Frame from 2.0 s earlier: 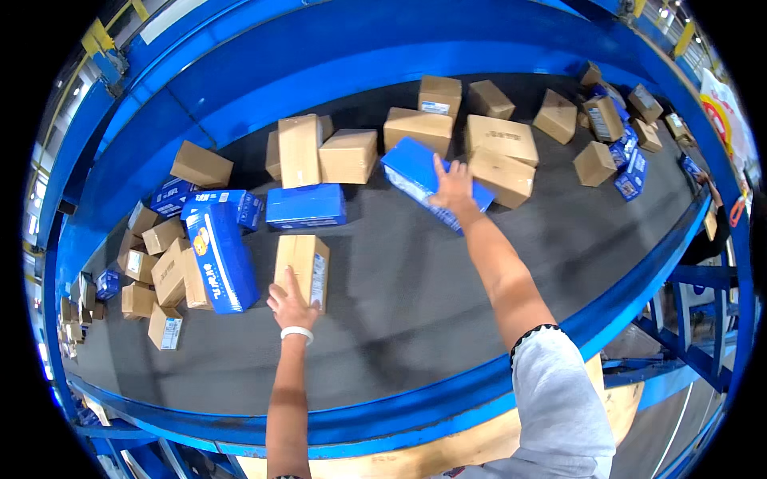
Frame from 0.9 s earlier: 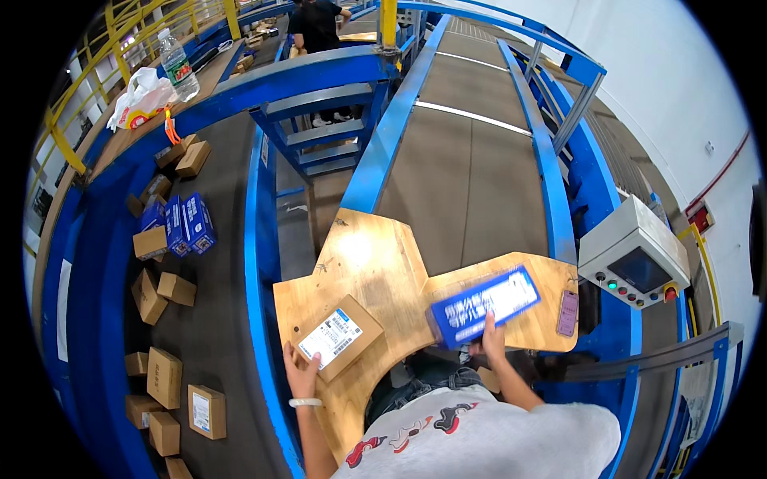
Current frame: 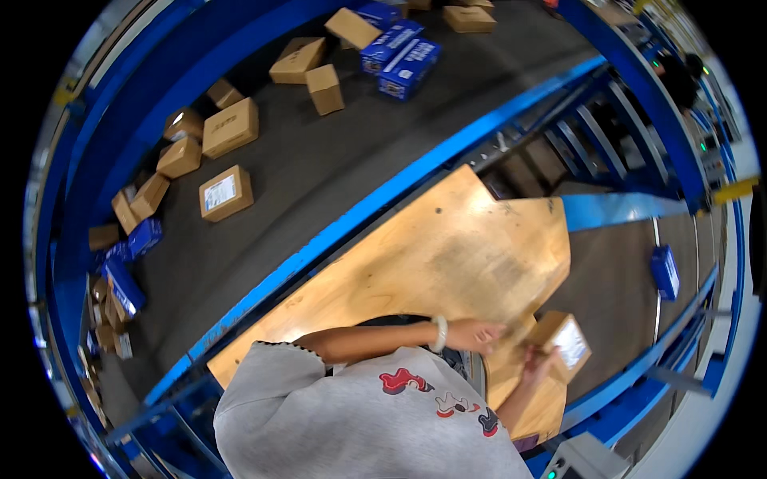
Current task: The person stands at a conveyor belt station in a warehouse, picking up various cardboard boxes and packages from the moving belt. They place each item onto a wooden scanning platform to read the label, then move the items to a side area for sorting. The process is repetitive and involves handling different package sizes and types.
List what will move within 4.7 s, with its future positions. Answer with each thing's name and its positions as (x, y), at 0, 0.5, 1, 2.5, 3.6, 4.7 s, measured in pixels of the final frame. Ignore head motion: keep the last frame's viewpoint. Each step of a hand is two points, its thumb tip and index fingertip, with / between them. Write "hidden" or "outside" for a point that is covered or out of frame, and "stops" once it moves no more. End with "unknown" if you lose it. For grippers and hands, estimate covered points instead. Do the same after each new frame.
small cardboard box with label: (560, 346) (631, 251) (631, 251) (631, 251) hidden hidden
blue printed carton: (410, 68) (410, 68) (430, 62) (669, 257) (670, 132) hidden
small taped cardboard box: (325, 90) (325, 90) (347, 101) (609, 147) (654, 149) hidden
flat printed cardboard box: (230, 128) (230, 128) (230, 128) (230, 128) (230, 128) (490, 61)
small narrow cardboard box: hidden hidden hidden (587, 42) (587, 42) (492, 33)
left hand: (493, 354)/(507, 324) (351, 102)/(324, 91) (353, 120)/(320, 102) (590, 147)/(587, 128) (455, 58)/(444, 65) (471, 72)/(471, 52)
right hand: (563, 348)/(551, 342) (443, 92)/(469, 97) (408, 82)/(450, 87) (652, 281)/(640, 285) (585, 100)/(583, 100) (491, 49)/(488, 34)

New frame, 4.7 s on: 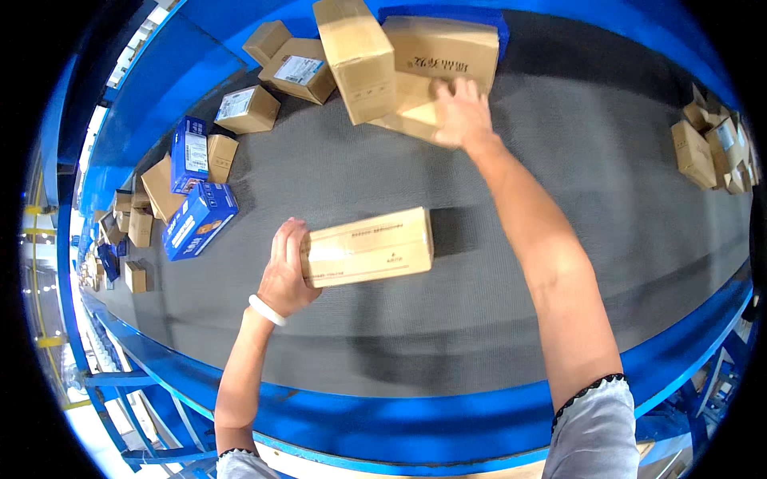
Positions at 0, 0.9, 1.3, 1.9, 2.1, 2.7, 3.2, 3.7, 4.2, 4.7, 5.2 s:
flat printed cardboard box: (367, 247) (565, 335) hidden (668, 441) (668, 443) outside hidden hidden hidden hidden hidden
flat printed cardboard box: (694, 154) (694, 154) (694, 154) (694, 154) (694, 154) (694, 154) (694, 154) (629, 128) (661, 146) (749, 207) (708, 387)
left hand: (319, 274)/(309, 225) (520, 403)/(514, 344) unknown

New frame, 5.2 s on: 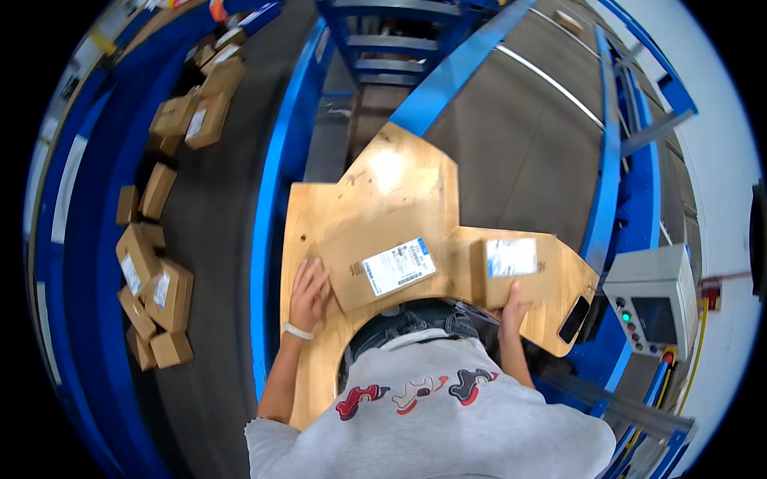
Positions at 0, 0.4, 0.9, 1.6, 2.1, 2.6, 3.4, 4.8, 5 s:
flat printed cardboard box: (378, 261) (383, 239) (494, 200) (566, 26) (566, 26) (566, 26) (566, 26) hidden hidden
labelled cardboard box: (516, 271) (534, 131) (534, 131) hidden hidden hidden hidden hidden hidden
labelled cardboard box: (138, 257) (138, 257) (138, 257) (132, 274) (132, 243) (248, 100) (391, 88) hidden hidden
labelled printed cardboard box: (207, 121) (207, 121) (207, 121) (207, 121) (201, 136) (378, 74) (504, 94) stops
labelled cardboard box: hidden hidden hidden (224, 71) (224, 71) (224, 71) (224, 71) (200, 93) (206, 79)
long blue carton: hidden hidden (285, 23) (285, 23) (285, 23) (285, 23) (285, 23) (285, 23) (275, 68)
left hand: (319, 287)/(327, 270) (360, 279)/(339, 251) (403, 244)/(406, 222) (142, 323)/(159, 314) (143, 277)/(153, 283) (231, 183)/(235, 179) (358, 113)/(339, 94) (192, 121)/(212, 130) (199, 102)/(212, 112)
right hand: (519, 282)/(520, 281) (499, 234)/(490, 245) (497, 221)/(501, 220) (226, 130)/(238, 152) (204, 133)/(209, 142) (399, 81)/(391, 92) (507, 107)/(512, 124) (286, 41)/(280, 24) (276, 47)/(266, 32)

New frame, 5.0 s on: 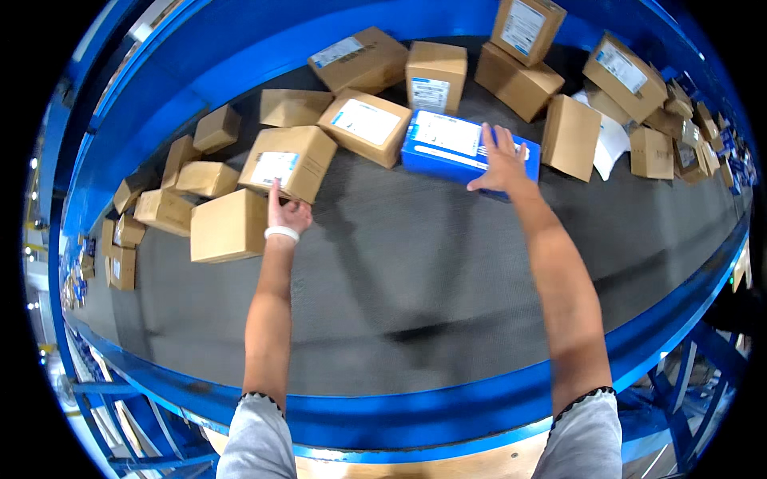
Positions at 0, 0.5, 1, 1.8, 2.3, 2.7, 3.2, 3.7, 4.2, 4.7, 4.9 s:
labelled cardboard box: (288, 164) (398, 345) outside hidden hidden outside hidden hidden hidden hidden hidden
long blue carton: (470, 151) (554, 258) outside outside hidden hidden hidden hidden hidden hidden hidden
flat printed cardboard box: hidden (679, 205) (679, 205) (679, 205) (679, 205) (679, 205) (631, 177) (643, 204) (735, 304) (687, 414) (693, 405)
small labelled cardboard box: hidden hidden hidden hidden (687, 193) (687, 193) (687, 193) (701, 252) (632, 465) (633, 459) hidden
left hand: (272, 180)/(299, 192) (304, 301)/(325, 293) (562, 443)/(575, 391) (585, 446)/(605, 414) outside/(604, 476) (649, 434)/(654, 419) (609, 166)/(588, 175) (611, 223)/(595, 191) (723, 305)/(742, 286) (666, 383)/(674, 392) (680, 376)/(690, 362)
right hand: (474, 186)/(486, 126) (558, 288)/(580, 224) outside outside outside outside (708, 229)/(710, 231) (715, 271)/(706, 261) (634, 474)/(622, 476) (645, 467)/(637, 467) (645, 453)/(640, 455)

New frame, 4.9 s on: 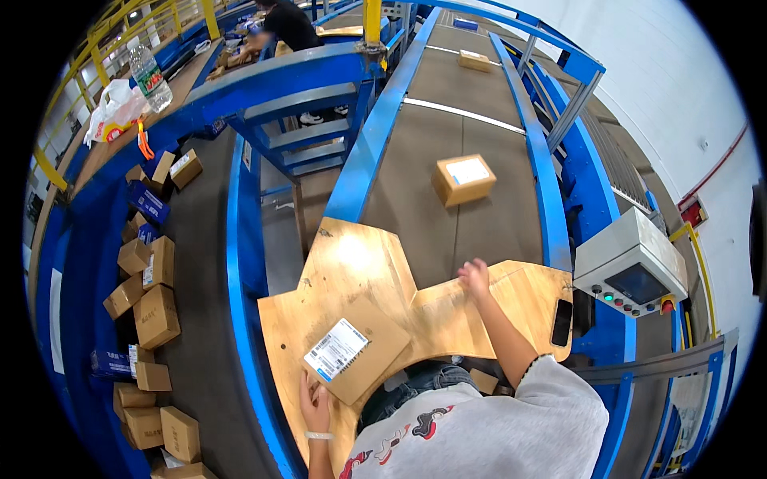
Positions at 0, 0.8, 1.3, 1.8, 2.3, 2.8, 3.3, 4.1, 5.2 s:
flat printed cardboard box: (357, 350) (472, 253) (418, 160) (418, 160) (418, 160) (418, 160) (418, 160) hidden hidden
large printed cardboard box: (156, 317) (156, 317) (156, 317) (159, 322) (156, 312) (196, 256) (301, 116) (351, 118) (354, 43)
labelled printed cardboard box: (158, 263) (158, 263) (158, 263) (162, 271) (162, 243) (347, 137) (416, 150) (452, 57) (452, 57)
small cardboard box with label: hidden (202, 170) (202, 170) (202, 170) (202, 170) (202, 170) (202, 170) (202, 170) (183, 177)
left hand: (327, 389)/(307, 369) (409, 326)/(405, 305) (183, 364)/(200, 362) (165, 357)/(186, 352) (175, 344)/(181, 347) (195, 268)/(184, 269) (277, 159)/(274, 127) (331, 142)/(322, 138) (193, 176)/(175, 195)
right hand: (467, 263)/(472, 260) (492, 258)/(485, 263) (263, 205)/(270, 205) (173, 257)/(191, 270) (176, 236)/(186, 243) (385, 152)/(390, 167) (440, 193)/(438, 206) (417, 162)/(411, 166) (219, 140)/(235, 120)

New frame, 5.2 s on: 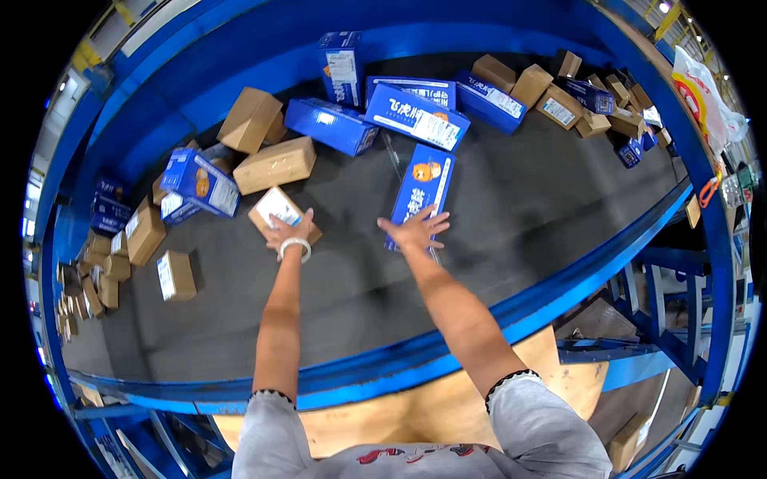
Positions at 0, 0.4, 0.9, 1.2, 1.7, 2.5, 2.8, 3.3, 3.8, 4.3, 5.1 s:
small cardboard box with label: (283, 218) (325, 252) (619, 322) (606, 365) (607, 360) (607, 428) (656, 413) stops
blue printed carton: (421, 195) (503, 230) (562, 437) (579, 460) (627, 440) (697, 403) (697, 403) hidden hidden hidden hidden
blue printed carton: hidden hidden hidden (729, 232) (729, 232) (729, 232) (729, 232) (629, 106) (686, 136) (737, 247) (717, 303)
blue carton with cartoon print: (635, 148) (635, 148) (635, 148) (635, 148) (635, 148) (635, 148) (635, 148) (629, 169) (647, 190) (678, 326) (671, 386)
left hand: (308, 215)/(267, 215) (339, 279)/(313, 241) (585, 363)/(602, 304) (584, 379)/(613, 370) (596, 365)/(613, 334) (617, 402)/(626, 385) (570, 230)/(567, 213) (587, 121)/(601, 96) (589, 140)/(583, 110) (674, 217)/(657, 191) (671, 270)/(670, 253)
right hand: (382, 222)/(441, 205) (548, 246)/(515, 237) (589, 470)/(584, 457) outside (627, 442)/(613, 452) (628, 425)/(617, 426) (664, 338)/(667, 345) (616, 164)/(637, 179) (665, 199)/(653, 196) (681, 364)/(670, 350) (667, 384)/(658, 393)

